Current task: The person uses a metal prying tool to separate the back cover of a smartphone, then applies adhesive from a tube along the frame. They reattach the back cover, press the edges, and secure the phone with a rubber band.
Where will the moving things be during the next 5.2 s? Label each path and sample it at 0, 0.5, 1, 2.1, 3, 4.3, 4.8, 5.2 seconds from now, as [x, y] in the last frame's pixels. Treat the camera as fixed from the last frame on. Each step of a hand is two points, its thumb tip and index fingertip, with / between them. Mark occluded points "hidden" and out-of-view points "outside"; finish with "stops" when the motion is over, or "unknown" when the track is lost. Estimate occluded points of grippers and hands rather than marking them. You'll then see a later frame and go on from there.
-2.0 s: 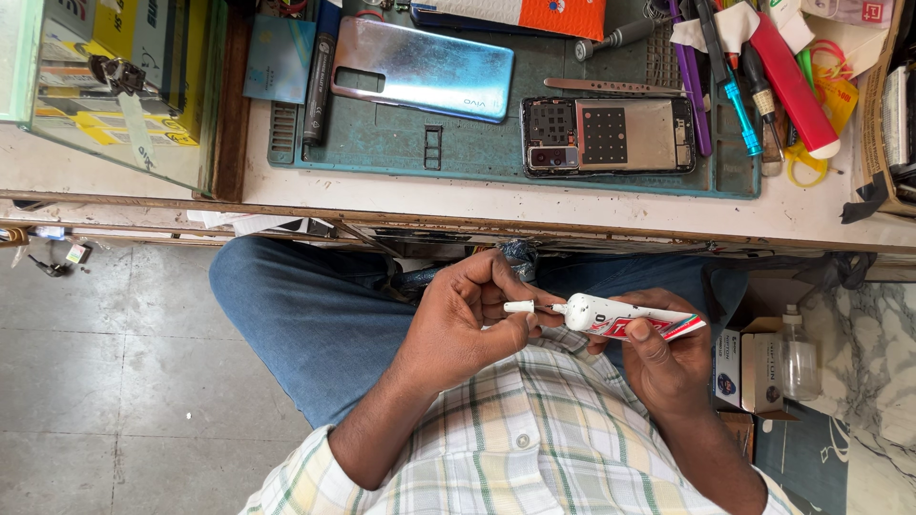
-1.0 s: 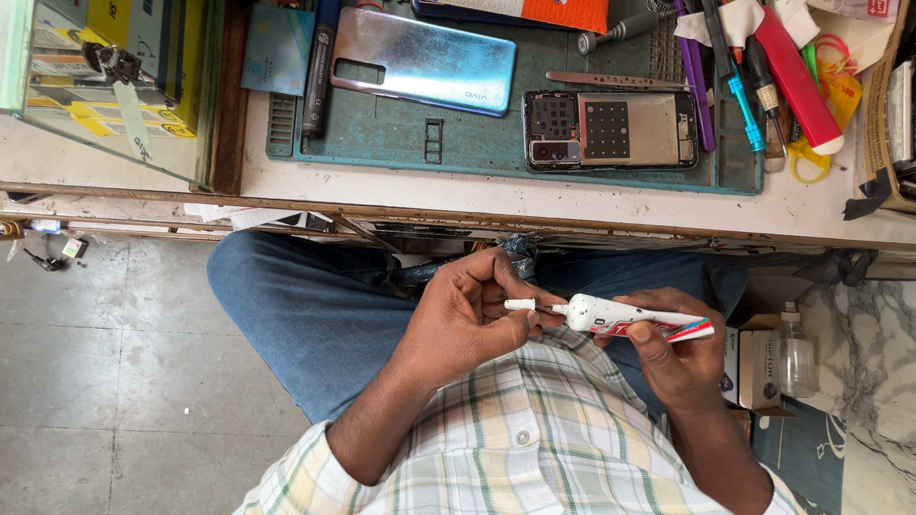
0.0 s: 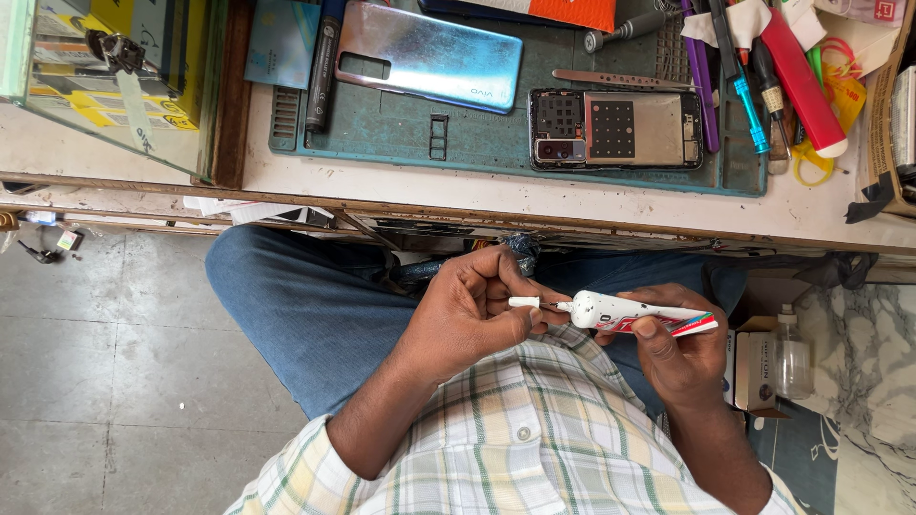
white T-7000 glue tube: [637, 316] [635, 320] [637, 332] [627, 308] outside stops
small white nozzle cap: [524, 302] [535, 307] [548, 307] [542, 301] outside stops
left hand: [527, 313]/[517, 296] [541, 320]/[533, 305] [543, 293]/[529, 324] [562, 312]/[541, 298] [542, 347]/[541, 319] [524, 351]/[517, 325] stops
right hand: [645, 324]/[629, 302] [639, 333]/[627, 306] [623, 340]/[636, 312] [629, 316]/[616, 292] [463, 90]/[461, 2] [471, 115]/[502, 19] [473, 116]/[502, 25] [470, 111]/[495, 45]

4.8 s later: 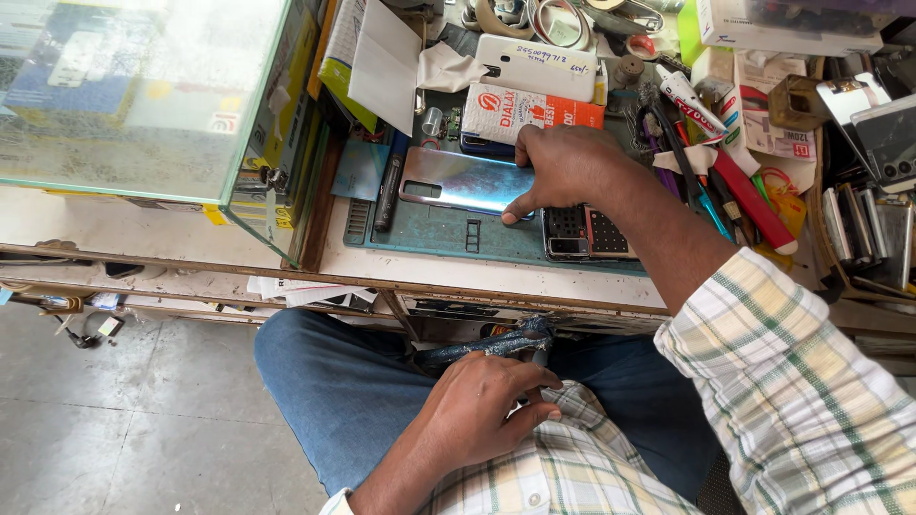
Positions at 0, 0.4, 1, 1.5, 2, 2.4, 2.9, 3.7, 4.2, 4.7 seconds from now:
blue gradient phone back cover: [468, 182] [468, 178] [446, 186] [448, 155] [520, 223] [578, 319] [645, 313] [779, 293] [755, 275] [626, 237]
black smartphone body: [594, 233] [594, 233] [594, 233] [594, 233] [594, 233] [594, 233] [594, 233] [636, 229] [628, 229] [627, 236]
left hand: [557, 412]/[551, 391] [553, 415]/[551, 391] [553, 417]/[551, 388] [551, 415]/[550, 388] [530, 373]/[542, 320] [534, 343]/[549, 339] [559, 340]/[537, 343] [559, 284]/[569, 168] [569, 270]/[585, 149] [537, 227]/[554, 151]
right hand: [510, 228]/[529, 168] [508, 225]/[524, 180] [444, 195]/[448, 176] [449, 186]/[460, 179] [544, 281]/[556, 265] [585, 368]/[592, 314] [641, 363]/[670, 292] [749, 341]/[811, 289] [720, 326]/[788, 258] [635, 287]/[631, 231]

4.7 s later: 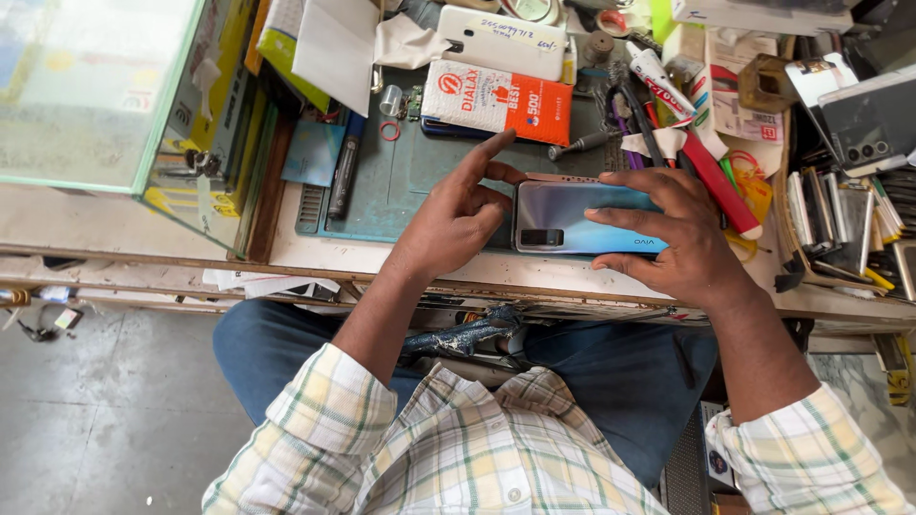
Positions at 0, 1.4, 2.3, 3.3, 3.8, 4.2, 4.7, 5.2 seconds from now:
blue gradient phone back cover: [590, 219] [583, 220] [596, 221] [608, 228] [607, 236] [605, 238] [611, 213] [601, 266]
black smartphone body: [587, 219] [583, 223] [595, 223] [608, 221] [607, 229] [605, 229] [610, 214] [600, 276]
left hand: [495, 211]/[511, 130] [519, 209]/[520, 143] [517, 213]/[526, 145] [525, 221]/[534, 174] [547, 230]/[545, 183] [550, 228]/[546, 213] [551, 184]/[542, 181] [530, 227]/[534, 211]
right hand: [596, 272]/[590, 214] [613, 246]/[621, 182] [666, 229]/[690, 170] [670, 245]/[685, 206] [653, 250]/[660, 229] [655, 251]/[663, 231] [672, 228]/[690, 171] [664, 285]/[654, 278]

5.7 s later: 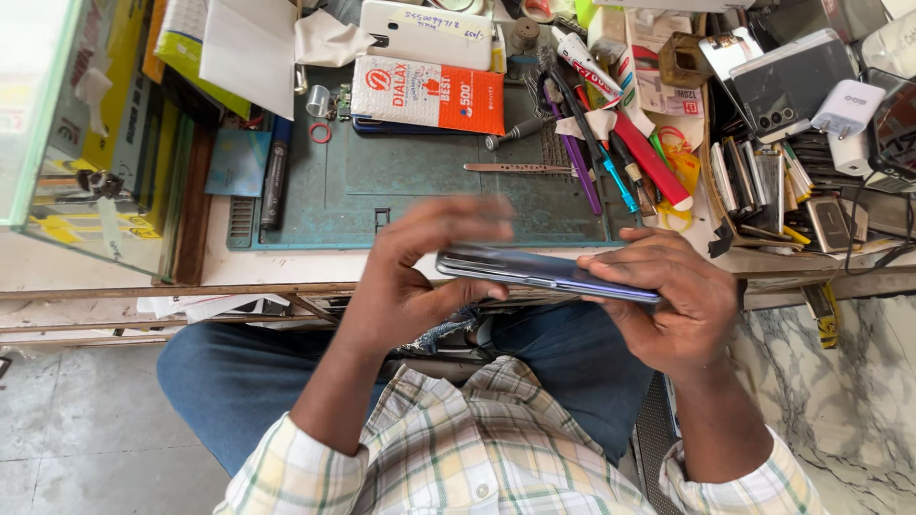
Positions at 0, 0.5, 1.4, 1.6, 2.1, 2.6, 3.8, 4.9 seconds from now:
blue gradient phone back cover: [544, 265] [529, 276] hidden hidden hidden hidden hidden hidden
black smartphone body: [547, 276] [529, 284] [532, 288] [532, 286] [541, 250] [530, 247] [335, 317] [367, 275]
small black SIM tray: [382, 220] [382, 220] [382, 220] [382, 220] [382, 220] [382, 220] [382, 220] [455, 314]
left hand: [490, 299]/[495, 244] [500, 295]/[501, 272] [510, 298]/[505, 273] [518, 295]/[513, 270] [521, 256]/[521, 232] [517, 256]/[513, 231] [354, 354]/[332, 307] [382, 305]/[378, 272]
right hand: [588, 287]/[597, 267] [561, 300]/[577, 283] [558, 310]/[558, 277] [564, 307]/[560, 275] [570, 268]/[575, 229] [571, 261]/[554, 239] [388, 240]/[387, 203] [473, 303]/[487, 285]

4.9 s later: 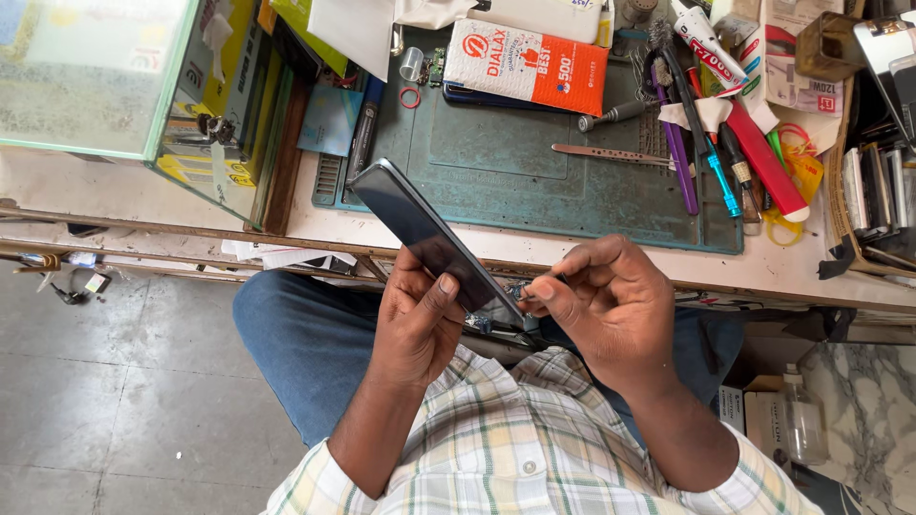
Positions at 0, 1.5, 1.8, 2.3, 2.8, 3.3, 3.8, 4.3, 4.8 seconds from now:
black smartphone body: [437, 243] [492, 203] [493, 198] [498, 198] [489, 202] [491, 214] [516, 226] [575, 260] [557, 289]
small black SIM tray: [527, 296] [595, 251] [602, 252] hidden hidden hidden hidden hidden hidden
yellow-green rubber band: hidden hidden hidden hidden hidden hidden hidden [681, 191] [650, 216]
left hand: [449, 276]/[447, 242] [502, 224]/[494, 192] [519, 232]/[498, 193] [526, 237]/[497, 185] [512, 237]/[482, 176] [500, 231]/[497, 195] [519, 230]/[526, 209] [576, 288]/[582, 254] [561, 309]/[568, 287]
right hand: [547, 287]/[563, 270] [615, 264]/[627, 259] [608, 258]/[618, 262] [600, 266]/[600, 254] [834, 187]/[836, 174] [846, 169]/[836, 167] [841, 125]/[853, 127] [704, 197]/[696, 178] [604, 278]/[601, 261]

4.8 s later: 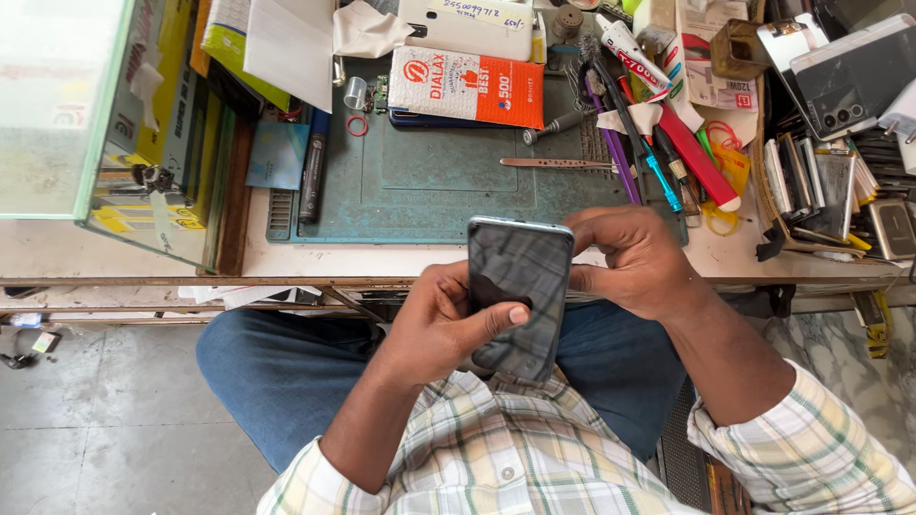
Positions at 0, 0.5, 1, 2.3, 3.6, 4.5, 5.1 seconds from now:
black smartphone body: [517, 298] [566, 365] [522, 318] [492, 258] [550, 260] [512, 274] [476, 224]
yellow-green rubber band: [597, 217] [573, 243] [553, 197] [552, 232] hidden [520, 234] [458, 189]
left hand: [522, 317]/[527, 294] [560, 391]/[574, 357] [518, 343]/[526, 264] [492, 269]/[465, 248] [519, 278]/[526, 245] [512, 278]/[502, 219] [487, 221]/[451, 183]
right hand: [561, 281]/[556, 266] [524, 197]/[522, 185] [540, 133]/[529, 167] [801, 217]/[689, 198] [550, 274]/[562, 220] [579, 274]/[584, 192] [522, 298]/[521, 247]

